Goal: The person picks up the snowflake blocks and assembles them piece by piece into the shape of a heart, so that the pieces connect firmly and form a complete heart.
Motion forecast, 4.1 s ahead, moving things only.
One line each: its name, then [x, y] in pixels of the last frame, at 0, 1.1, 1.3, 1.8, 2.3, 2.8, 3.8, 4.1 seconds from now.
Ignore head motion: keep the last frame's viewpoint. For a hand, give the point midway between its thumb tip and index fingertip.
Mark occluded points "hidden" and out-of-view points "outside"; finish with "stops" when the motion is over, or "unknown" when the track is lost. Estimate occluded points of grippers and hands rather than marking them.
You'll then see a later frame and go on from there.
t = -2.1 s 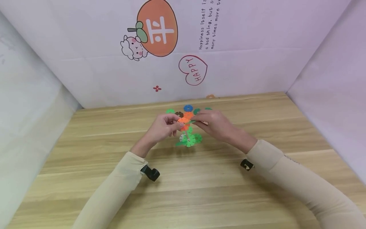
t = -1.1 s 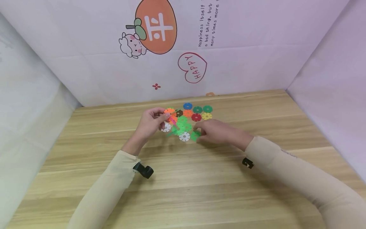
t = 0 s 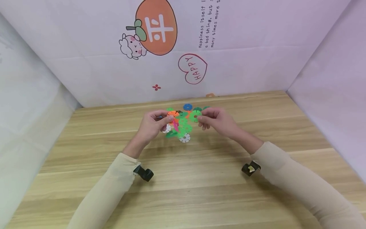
multicolored chain of snowflake blocks: [176, 125] [177, 125] [177, 126] [178, 127] [180, 127] [178, 128] [169, 128] [170, 128]
light green snowflake block: [195, 116] [195, 112] [195, 113] [194, 114] [194, 116] [193, 117] [181, 116] [181, 117]

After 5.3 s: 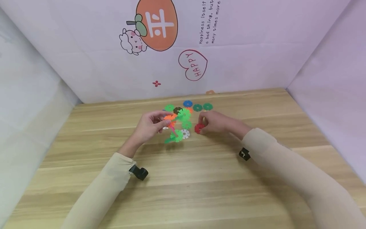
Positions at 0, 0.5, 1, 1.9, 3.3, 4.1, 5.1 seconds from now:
light green snowflake block: [184, 115] [183, 114] [184, 114] [185, 118] [187, 126] [189, 130] [192, 127]
red snowflake block: [199, 128] [196, 121] [195, 117] [194, 126] [195, 136] [194, 139] [198, 132]
left hand: [175, 119] [174, 118] [175, 118] [176, 119] [180, 123] [181, 122] [183, 121]
right hand: [204, 129] [200, 126] [198, 122] [198, 129] [196, 133] [193, 136] [194, 132]

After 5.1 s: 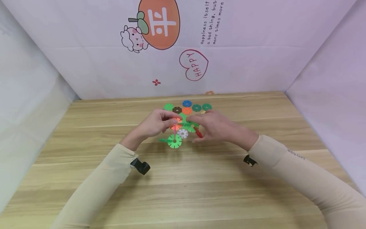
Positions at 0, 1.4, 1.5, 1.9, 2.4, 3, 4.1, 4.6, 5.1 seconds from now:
multicolored chain of snowflake blocks: [175, 130] [178, 146] [177, 146] [172, 144] [172, 145] [173, 145] [172, 138] stops
light green snowflake block: [192, 127] [179, 126] [177, 126] [171, 124] [172, 125] [171, 125] [173, 120] stops
red snowflake block: [198, 132] [188, 126] [185, 125] [179, 122] [179, 123] [179, 124] [181, 120] stops
yellow snowflake block: [204, 112] [204, 112] [204, 112] [204, 112] [204, 115] [207, 119] [194, 117] [191, 118] [191, 118]
left hand: [183, 121] [182, 126] [181, 125] [175, 123] [175, 124] [175, 125] [176, 120] stops
right hand: [193, 132] [192, 128] [194, 126] [211, 116] [210, 114] [211, 118] [200, 121] [196, 122] [197, 124]

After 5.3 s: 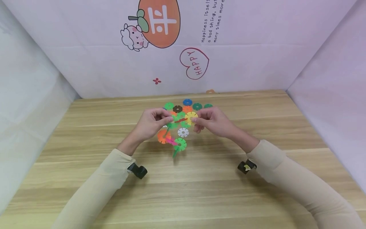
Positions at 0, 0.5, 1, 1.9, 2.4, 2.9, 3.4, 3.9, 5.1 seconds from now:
multicolored chain of snowflake blocks: [172, 141] [171, 142] [171, 142] [169, 142] [172, 141] [171, 143] [166, 144] stops
light green snowflake block: [173, 120] [175, 121] [174, 121] [173, 121] [172, 121] [170, 123] [165, 124] stops
red snowflake block: [181, 120] [183, 122] [181, 122] [180, 122] [179, 119] [177, 121] [173, 122] stops
yellow snowflake block: [192, 118] [192, 119] [191, 119] [189, 119] [188, 115] [186, 117] [181, 119] stops
light green snowflake block: [186, 125] [186, 125] [186, 125] [186, 125] [186, 125] [186, 125] [186, 125] hidden [194, 116]
right hand: [197, 124] [198, 124] [198, 123] [196, 124] [195, 119] [193, 121] [196, 120] [190, 123] [201, 118]

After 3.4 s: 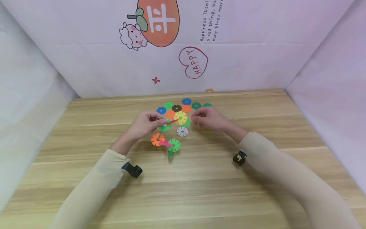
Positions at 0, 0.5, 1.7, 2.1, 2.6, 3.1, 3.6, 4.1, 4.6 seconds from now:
multicolored chain of snowflake blocks: [165, 143] [164, 142] [164, 143] [165, 144] [166, 143] [163, 145] [159, 145] [158, 141] [156, 142]
light green snowflake block: [186, 123] hidden [193, 115] [193, 117] [195, 118] [193, 120] [191, 124] [188, 117] [187, 116]
right hand: [195, 119] [189, 122] [201, 117] [198, 119] [198, 119] [198, 122] [197, 126] [194, 123] [183, 135]

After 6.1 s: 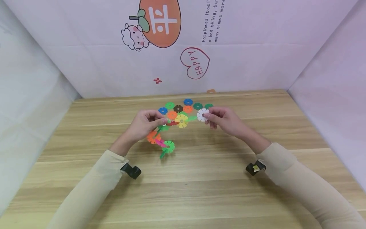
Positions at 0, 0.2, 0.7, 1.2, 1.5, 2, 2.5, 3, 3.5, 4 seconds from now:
multicolored chain of snowflake blocks: [160, 142] [161, 143] [160, 143] [158, 144] [158, 141] [153, 136] [150, 132] [172, 98] [203, 78] [206, 80]
light green snowflake block: [165, 123] [167, 123] [166, 122] [165, 123] [165, 120] [164, 122] [166, 123] [188, 104] [216, 92] [217, 93]
red snowflake block: [173, 123] [175, 124] [174, 123] [173, 124] [173, 121] [173, 125] [174, 127] [188, 115] [212, 100] [214, 100]
yellow snowflake block: [181, 121] [183, 121] [181, 120] [181, 121] [180, 119] [181, 127] [181, 132] [189, 122] [208, 107] [210, 106]
light green snowflake block: [192, 118] [193, 119] [191, 119] [191, 119] [190, 119] [190, 130] [189, 137] [189, 132] [205, 116] [206, 116]
white snowflake block: [203, 114] [202, 116] [200, 117] [198, 116] [198, 117] [197, 132] [196, 141] [191, 140] [202, 123] [203, 121]
left hand: [171, 123] [172, 123] [171, 121] [170, 121] [170, 119] [173, 119] [177, 120] [180, 90] [183, 120] [187, 116]
right hand: [208, 118] [208, 120] [204, 120] [202, 120] [203, 122] [202, 136] [203, 142] [199, 144] [208, 128] [209, 126]

